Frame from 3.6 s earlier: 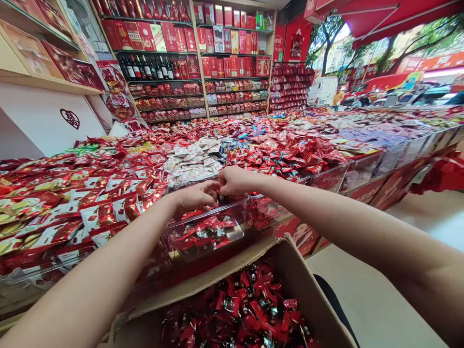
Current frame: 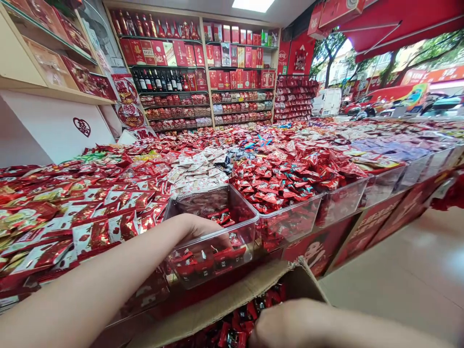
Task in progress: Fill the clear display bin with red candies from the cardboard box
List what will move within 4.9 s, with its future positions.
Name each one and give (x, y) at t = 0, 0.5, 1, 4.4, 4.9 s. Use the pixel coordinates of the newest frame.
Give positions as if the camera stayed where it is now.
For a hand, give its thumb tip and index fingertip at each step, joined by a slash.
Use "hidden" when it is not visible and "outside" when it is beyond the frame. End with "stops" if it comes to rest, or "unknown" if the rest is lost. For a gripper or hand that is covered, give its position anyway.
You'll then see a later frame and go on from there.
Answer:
small bunch of red wrapped candies: hidden hidden outside (222, 222) (221, 223)
right hand: outside outside outside (236, 236)/(232, 229) (231, 253)/(221, 239)

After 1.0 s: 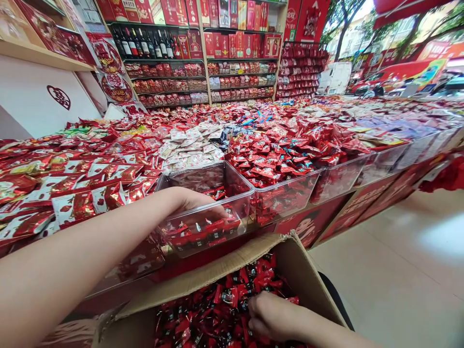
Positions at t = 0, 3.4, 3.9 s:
small bunch of red wrapped candies: (254, 311) (214, 198) (213, 199)
left hand: (231, 219)/(233, 231) (228, 222)/(224, 228) (224, 229)/(225, 228)
right hand: (256, 330)/(259, 330) (228, 210)/(224, 204) (222, 225)/(213, 214)

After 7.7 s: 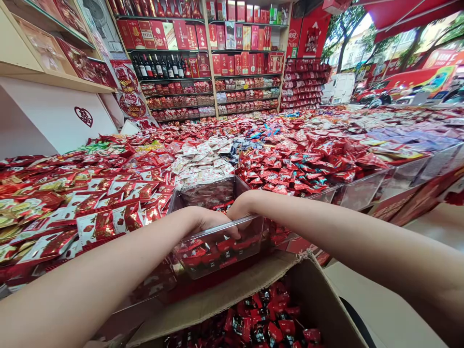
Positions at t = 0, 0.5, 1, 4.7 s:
right hand: (234, 242)/(239, 240) (227, 222)/(223, 221) outside/(282, 317) (269, 187)/(261, 184)

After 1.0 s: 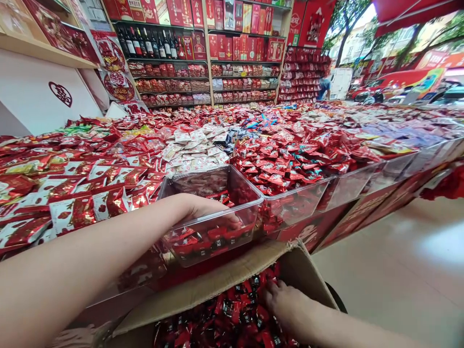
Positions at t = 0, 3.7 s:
left hand: (246, 226)/(245, 239) (241, 231)/(236, 242)
right hand: (290, 330)/(270, 301) (266, 173)/(257, 170)

